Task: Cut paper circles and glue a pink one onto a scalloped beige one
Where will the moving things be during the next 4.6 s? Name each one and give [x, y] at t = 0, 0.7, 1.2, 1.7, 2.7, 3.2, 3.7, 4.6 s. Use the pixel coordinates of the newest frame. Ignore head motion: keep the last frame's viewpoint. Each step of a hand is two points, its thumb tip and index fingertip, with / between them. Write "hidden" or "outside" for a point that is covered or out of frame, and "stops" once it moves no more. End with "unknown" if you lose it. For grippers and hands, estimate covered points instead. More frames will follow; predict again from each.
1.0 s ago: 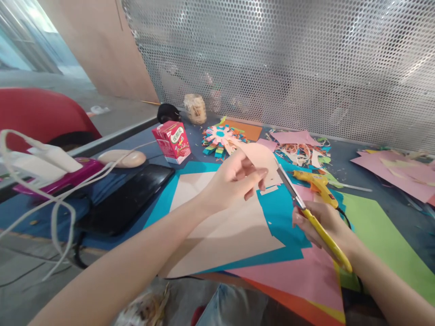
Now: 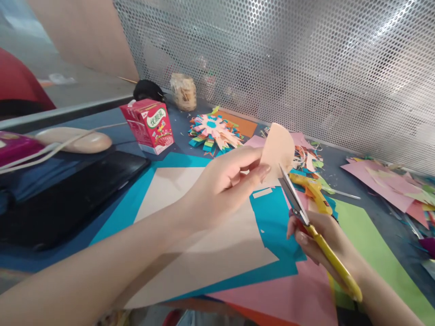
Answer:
beige paper circle: [277, 154] [277, 152] [277, 152] [280, 156] [279, 158] [271, 161] [262, 172] [275, 182]
left hand: [271, 167]/[267, 183] [267, 164]/[254, 185] [267, 168]/[267, 186] [269, 173]/[268, 190] [269, 172]/[258, 194] [276, 178]/[277, 187] [293, 191]/[285, 183] [287, 180]/[268, 182]
right hand: [286, 231]/[293, 243] [284, 229]/[290, 241] [288, 235]/[286, 236] [288, 234]/[293, 242] [285, 233]/[291, 241] [287, 227]/[294, 239] [284, 225]/[292, 237] [293, 226]/[291, 238]

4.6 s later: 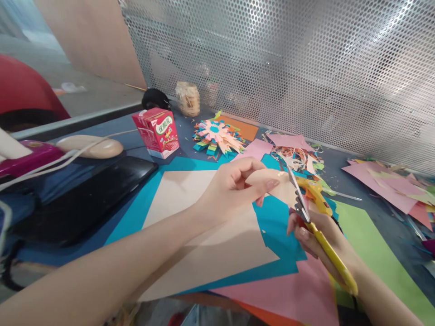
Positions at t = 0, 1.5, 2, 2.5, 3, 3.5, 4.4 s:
beige paper circle: [274, 184] [274, 218] [275, 216] [279, 199] [282, 184] [276, 163] [283, 165]
yellow-handled scissors: [311, 225] [317, 213] [318, 213] [321, 211] [321, 208] [307, 222] [305, 225]
left hand: [284, 182]/[268, 184] [274, 221]/[266, 226] [280, 224]/[269, 224] [280, 205]/[268, 210] [284, 198]/[271, 198] [278, 180]/[261, 187] [281, 187]/[265, 194]
right hand: [292, 225]/[291, 238] [283, 221]/[286, 215] [284, 216]/[292, 209] [284, 211]/[298, 213] [288, 211]/[295, 209] [288, 228]/[282, 221] [284, 230]/[281, 224]

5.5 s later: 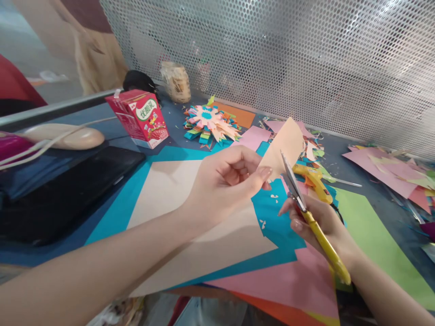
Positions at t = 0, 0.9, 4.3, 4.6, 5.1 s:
beige paper circle: [283, 149] [273, 155] [276, 174] [276, 171] [272, 161]
left hand: [277, 171]/[264, 177] [281, 176]/[257, 187] [299, 187]/[282, 188] [296, 178]/[278, 183] [279, 166]/[263, 154]

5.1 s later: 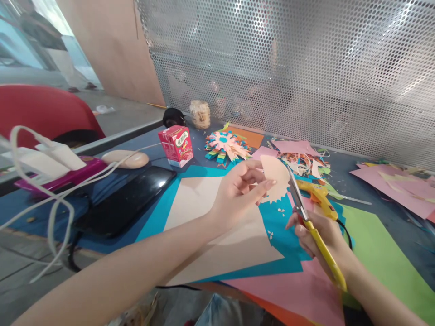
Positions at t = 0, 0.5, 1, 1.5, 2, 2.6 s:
beige paper circle: [274, 178] [272, 170] [274, 171] [276, 173] stops
left hand: [279, 182]/[268, 174] [268, 172]/[269, 167] [268, 176]/[273, 167] [265, 176]/[277, 167] stops

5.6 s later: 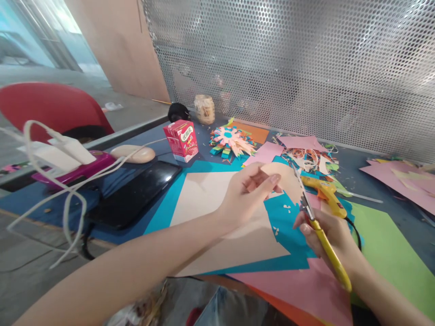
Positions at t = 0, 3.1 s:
beige paper circle: [284, 179] [276, 166]
left hand: [292, 178]/[274, 189] [272, 167]/[276, 157]

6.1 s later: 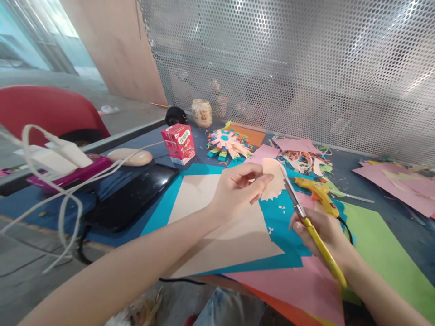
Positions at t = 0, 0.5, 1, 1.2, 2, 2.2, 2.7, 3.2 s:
beige paper circle: [273, 178] [274, 181] [278, 190] [280, 190] [268, 172] [259, 164] [267, 166] [275, 170]
left hand: [272, 177]/[263, 190] [280, 180]/[263, 193] [295, 191]/[279, 202] [293, 191]/[279, 205] [277, 169]/[274, 164] [273, 164]/[258, 168] [262, 164]/[261, 158] [263, 170]/[272, 165]

